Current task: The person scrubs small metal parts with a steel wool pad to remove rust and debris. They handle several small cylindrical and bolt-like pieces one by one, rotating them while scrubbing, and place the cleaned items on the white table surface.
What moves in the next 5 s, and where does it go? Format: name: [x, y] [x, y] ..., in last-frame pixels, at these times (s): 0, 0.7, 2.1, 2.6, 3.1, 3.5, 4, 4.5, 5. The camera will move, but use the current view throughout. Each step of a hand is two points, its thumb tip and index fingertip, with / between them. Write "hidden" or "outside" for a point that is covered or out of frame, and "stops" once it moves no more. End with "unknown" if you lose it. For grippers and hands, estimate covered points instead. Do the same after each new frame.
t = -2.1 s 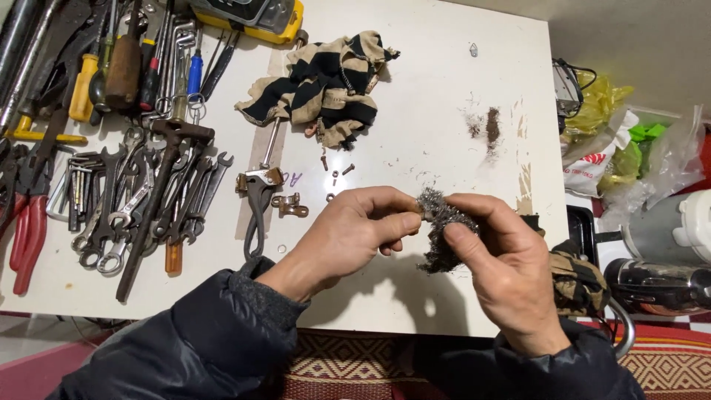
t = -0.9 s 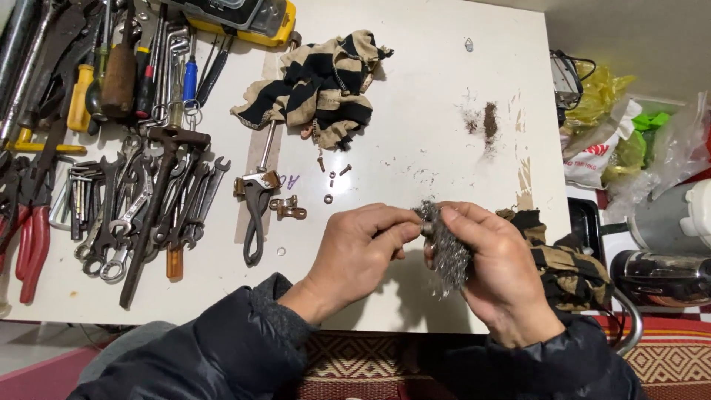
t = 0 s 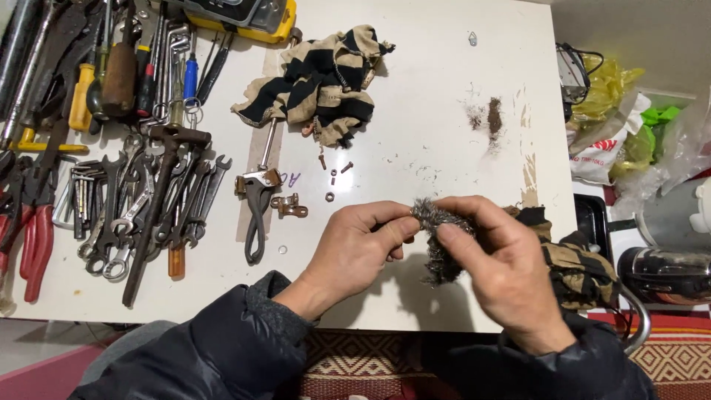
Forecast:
steel wool pad: [441, 239] [435, 234] [440, 267] [444, 225] [436, 250] [431, 261] [446, 236] [443, 253] [441, 256]
small cylindrical metal fitting: [420, 221] [420, 221] hidden [414, 220] [413, 218] [412, 217] [410, 215] [417, 234] [413, 243]
left hand: [415, 223]/[424, 222] [415, 227]/[420, 223] [416, 244]/[403, 265] [407, 229]/[413, 220] [417, 241]/[423, 233] [415, 244]/[421, 251] [402, 223]/[412, 213] [410, 233]/[422, 239] [410, 237]/[418, 250]
right hand: [441, 231]/[431, 208] [441, 228]/[432, 205] [434, 238]/[432, 234] [457, 213]/[451, 188] [435, 234]/[429, 226] [429, 233]/[427, 230] [458, 231]/[445, 201] [440, 241]/[437, 223] [431, 242]/[430, 234]

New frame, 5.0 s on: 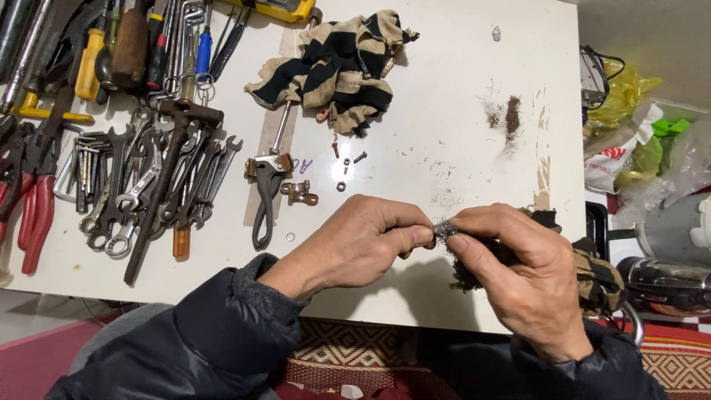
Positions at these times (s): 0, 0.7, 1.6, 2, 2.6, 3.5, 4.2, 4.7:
steel wool pad: [461, 253] [441, 256] [456, 257] [467, 244] [466, 263] [459, 274] [468, 254] [473, 247]
small cylindrical metal fitting: [431, 239] hidden [432, 218] [435, 216] [440, 229] [435, 253] [437, 219] [442, 225]
left hand: [429, 232]/[435, 246] [426, 235]/[425, 252] [425, 223]/[425, 227] [429, 224]/[433, 216] [433, 229]/[437, 233] [428, 254]/[436, 260] [427, 222]/[436, 215] [432, 229]/[436, 226]
right hand: [452, 239]/[451, 230] [440, 242]/[439, 237] [458, 229]/[451, 218] [473, 224]/[468, 214] [457, 232]/[454, 233] [447, 249]/[443, 249] [466, 222]/[460, 210] [456, 231]/[456, 221]

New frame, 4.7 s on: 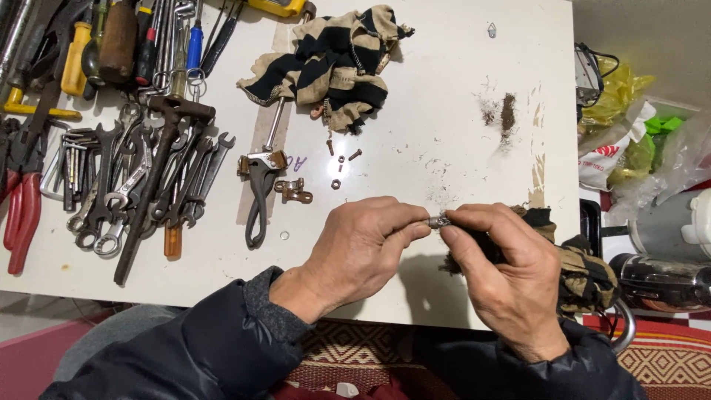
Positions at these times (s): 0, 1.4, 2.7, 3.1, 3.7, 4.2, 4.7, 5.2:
steel wool pad: [467, 244] [464, 272] [453, 265] [452, 264] [450, 248] [463, 263] [458, 262] [458, 271]
small cylindrical metal fitting: [435, 222] [441, 231] [431, 245] [432, 224] [434, 221] [439, 229] [433, 242] [439, 235]
left hand: [426, 227]/[429, 224] [433, 234]/[434, 229] [429, 240]/[427, 262] [424, 222]/[420, 224] [427, 218]/[435, 223] [432, 225]/[439, 232] [429, 237]/[428, 261] [433, 229]/[434, 250]
right hand: [450, 228]/[450, 218] [461, 237]/[457, 226] [441, 249]/[433, 241] [445, 231]/[443, 217] [459, 231]/[453, 211] [464, 236]/[460, 217] [447, 243]/[443, 239] [452, 242]/[451, 235]

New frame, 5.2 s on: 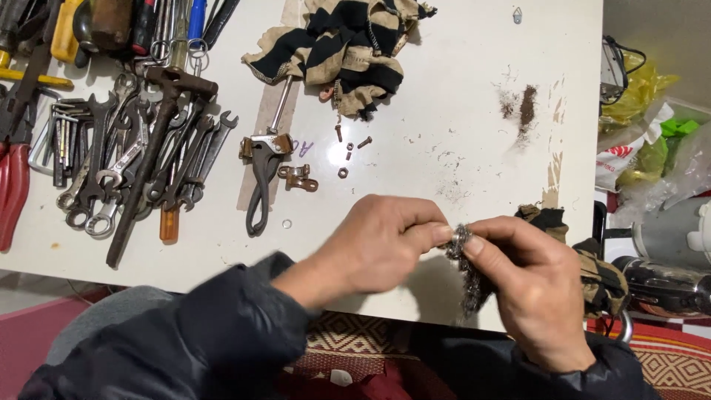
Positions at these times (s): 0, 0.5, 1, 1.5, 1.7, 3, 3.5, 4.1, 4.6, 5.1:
steel wool pad: [471, 273] [477, 289] [472, 281] [470, 264] [473, 280] [494, 249] [483, 271] [473, 279] stops
small cylindrical metal fitting: [454, 236] [454, 239] [454, 242] [453, 245] [455, 237] [457, 220] [459, 232] [449, 241] [456, 229] [452, 235]
left hand: [450, 228]/[447, 250] [429, 234]/[434, 244] [447, 231]/[443, 260] [448, 241]/[444, 265] [448, 230]/[442, 255] [450, 225]/[457, 221] [452, 230]/[454, 233] [445, 223]/[421, 260] [452, 224]/[453, 232] [450, 215]/[448, 257]
right hand: [468, 243]/[465, 236] [469, 246]/[463, 242] [466, 246]/[461, 242] [467, 247]/[460, 241] [467, 244]/[462, 241] [507, 228]/[503, 204] [474, 236]/[466, 223] [469, 245]/[465, 238] [472, 238]/[470, 228] [470, 238]/[466, 230]

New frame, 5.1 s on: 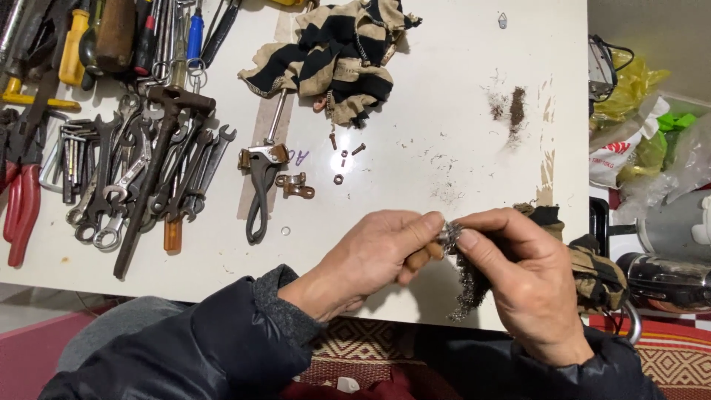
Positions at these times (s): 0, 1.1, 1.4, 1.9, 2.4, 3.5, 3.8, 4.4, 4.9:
steel wool pad: [468, 272] [469, 272] [470, 287] [476, 265] [471, 259] [481, 254] [482, 251] [479, 253] [492, 241]
small cylindrical metal fitting: [443, 234] [443, 243] [451, 239] [442, 224] [445, 230] [386, 222] [389, 175] [417, 208] [426, 211]
left hand: [440, 215]/[441, 256] [447, 223]/[430, 264] [443, 236]/[434, 251] [441, 210]/[436, 237] [441, 224]/[447, 226] [364, 213]/[369, 228] [381, 174]/[389, 169] [411, 200]/[426, 200] [418, 201]/[430, 208]
right hand: [462, 237]/[457, 229] [459, 244]/[456, 244] [462, 243]/[459, 237] [474, 238]/[474, 221] [470, 235]/[468, 225] [473, 229]/[476, 221] [479, 223]/[479, 214] [473, 221]/[468, 214] [474, 225]/[475, 213]

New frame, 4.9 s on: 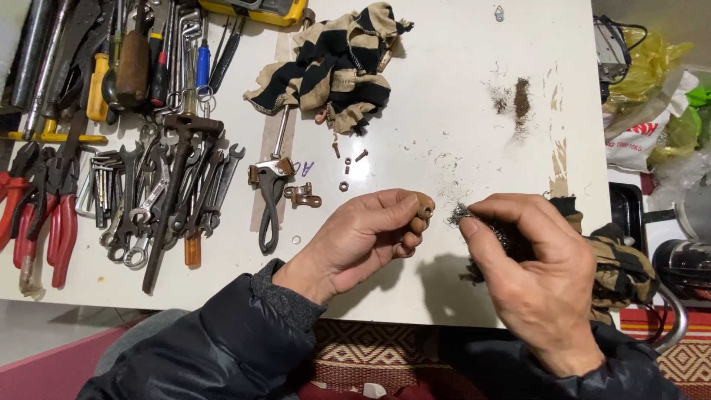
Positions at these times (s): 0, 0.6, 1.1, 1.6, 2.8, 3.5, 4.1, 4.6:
steel wool pad: [491, 238] [475, 236] [468, 256] [476, 266] [475, 284] [467, 278] [475, 284] [490, 251]
small cylindrical metal fitting: [425, 212] [433, 215] [437, 220] [446, 226] [443, 253] [439, 255] [448, 249] [434, 227]
left hand: [417, 203]/[430, 208] [426, 215]/[434, 210] [430, 218]/[436, 216] [439, 222]/[446, 222] [442, 231]/[429, 265] [446, 233]/[412, 266] [444, 228]/[424, 261] [427, 219]/[432, 228]
right hand: [471, 223]/[472, 210] [444, 230]/[455, 209] [456, 230]/[449, 221] [462, 233]/[458, 230] [452, 254]/[452, 254] [445, 259]/[443, 254] [459, 251]/[461, 248] [482, 225]/[482, 211]

